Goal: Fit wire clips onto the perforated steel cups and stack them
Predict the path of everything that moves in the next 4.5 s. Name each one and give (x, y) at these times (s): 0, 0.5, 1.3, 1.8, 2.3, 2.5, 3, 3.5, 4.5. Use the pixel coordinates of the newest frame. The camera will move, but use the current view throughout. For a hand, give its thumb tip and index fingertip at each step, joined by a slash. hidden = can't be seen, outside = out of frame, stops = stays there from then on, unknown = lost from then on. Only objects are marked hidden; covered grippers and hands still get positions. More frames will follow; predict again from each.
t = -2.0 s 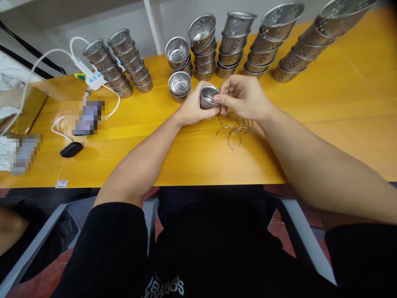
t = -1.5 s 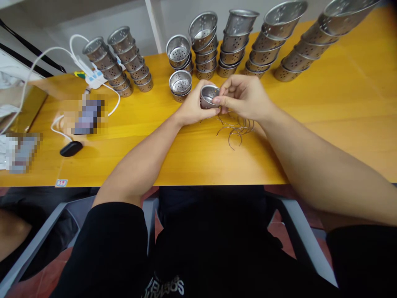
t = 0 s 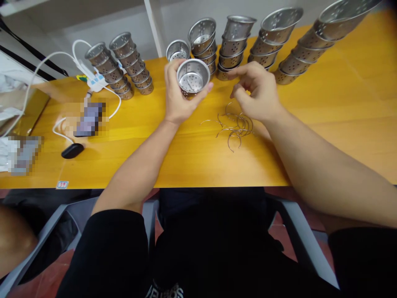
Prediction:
perforated steel cup: (193, 78) (180, 76) (187, 80) (193, 76) (193, 75) (193, 75) (193, 75) (195, 73) (194, 61)
short stack of perforated steel cups: (181, 91) (181, 91) (187, 95) (195, 93) (195, 93) (196, 93) (195, 92) (198, 89) (194, 78)
left hand: (208, 86)/(186, 62) (194, 79)/(170, 67) (198, 87)/(182, 79) (202, 84)/(183, 70) (196, 82)/(183, 70) (197, 84)/(181, 68) (189, 74)/(178, 78) (191, 89)/(191, 92) (196, 98)/(200, 90)
right hand: (224, 90)/(222, 78) (220, 88)/(222, 83) (217, 92)/(220, 90) (216, 92)/(217, 93) (215, 95)/(219, 95) (214, 94)/(218, 95) (216, 93)/(219, 95) (215, 96)/(218, 98) (213, 96)/(217, 98)

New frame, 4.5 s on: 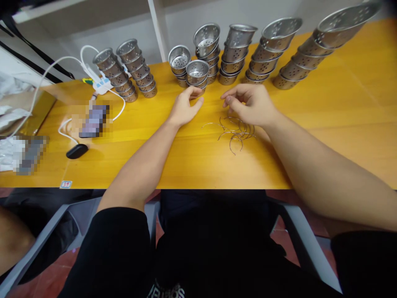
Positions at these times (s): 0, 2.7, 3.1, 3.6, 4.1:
perforated steel cup: (128, 50) (135, 49) (134, 48) (166, 59) (199, 99)
perforated steel cup: (135, 63) (135, 63) (141, 62) (178, 65) (210, 101)
perforated steel cup: (140, 73) (140, 73) (144, 71) (184, 74) (219, 104)
left hand: (199, 101)/(202, 94) (147, 72)/(109, 21) (139, 72)/(116, 28) (176, 83)/(159, 47) (214, 110)/(198, 91)
right hand: (216, 100)/(220, 102) (218, 102)/(219, 104) (218, 103)/(219, 104) (216, 102)/(219, 104) (206, 122)/(210, 98)

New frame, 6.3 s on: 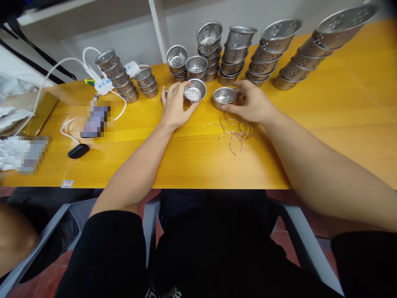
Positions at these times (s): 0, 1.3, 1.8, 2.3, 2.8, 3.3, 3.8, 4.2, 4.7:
perforated steel cup: hidden (178, 87) (181, 90) (185, 93) (190, 94) (187, 96) (188, 94) (194, 98) (196, 100)
curved wire clip: hidden hidden hidden hidden (219, 123) (221, 99) (223, 96) stops
left hand: (197, 107)/(190, 85) (192, 96)/(172, 67) (193, 100)/(176, 74) (197, 103)/(182, 76) (199, 106)/(186, 73) (201, 111)/(187, 84) (200, 109)/(185, 79) (201, 112)/(192, 86) (208, 111)/(195, 89)
right hand: (218, 107)/(228, 85) (236, 103)/(226, 103) (246, 109)/(239, 110) unknown

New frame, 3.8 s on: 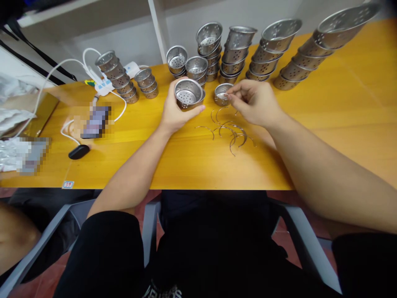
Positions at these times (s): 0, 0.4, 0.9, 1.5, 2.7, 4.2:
perforated steel cup: (189, 94) (194, 99) (196, 101) (208, 110) (203, 114) (202, 114)
curved wire clip: (223, 96) (222, 96) (222, 94) (212, 103) hidden hidden
left hand: (200, 110)/(185, 80) (201, 113)/(192, 86) (208, 112)/(195, 90) (221, 129)/(209, 100) (218, 127)/(212, 111) (212, 121)/(210, 113)
right hand: (218, 99)/(225, 100) (223, 96)/(225, 99) (217, 95)/(222, 96) (206, 104)/(212, 104) (204, 119)/(203, 118) (210, 125)/(214, 121)

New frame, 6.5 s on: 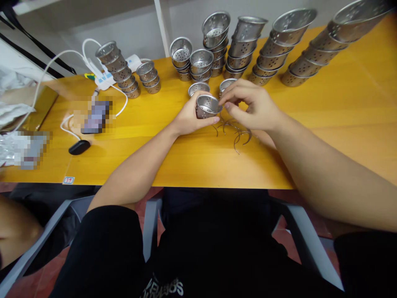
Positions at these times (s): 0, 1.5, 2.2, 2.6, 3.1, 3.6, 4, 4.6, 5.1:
perforated steel cup: (198, 89) (198, 89) (198, 89) (200, 93) (203, 79) (203, 89) (201, 92) (196, 93) (199, 95)
perforated steel cup: (208, 107) hidden (179, 91) (178, 88) (176, 83) stops
curved wire clip: hidden hidden hidden (239, 123) (237, 112) (228, 97) (230, 95) stops
right hand: (215, 113)/(219, 109) (225, 94)/(226, 89) (239, 133)/(243, 115) (240, 127)/(242, 124) (238, 123)/(242, 115) (224, 103)/(231, 99) (223, 97)/(235, 95) (225, 94)/(234, 97) (227, 95)/(235, 97)

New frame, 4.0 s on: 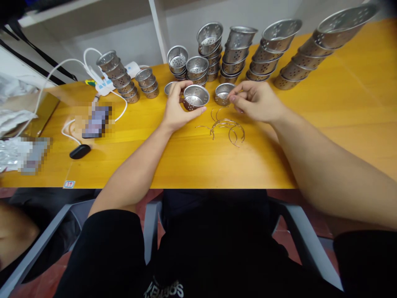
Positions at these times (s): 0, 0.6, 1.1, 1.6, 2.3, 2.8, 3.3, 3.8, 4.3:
perforated steel cup: (196, 98) (192, 99) (194, 100) (205, 106) (209, 108) (204, 108) (206, 107) (204, 107) (203, 102)
curved wire clip: (225, 99) (225, 99) (225, 98) (212, 97) (209, 104) (206, 110) (206, 111) (205, 110) (207, 98)
left hand: (203, 109)/(191, 84) (203, 107)/(193, 85) (203, 114)/(196, 90) (211, 119)/(204, 95) (219, 124)/(209, 100) (215, 120)/(208, 102) (215, 121)/(210, 99) (215, 121)/(208, 98) (213, 116)/(206, 89)
right hand: (218, 101)/(230, 99) (220, 98)/(229, 101) (222, 99)/(230, 101) (211, 95)/(216, 99) (204, 103)/(213, 102) (210, 110)/(213, 107) (207, 113)/(216, 108) (209, 110)/(212, 103) (209, 110)/(210, 103)

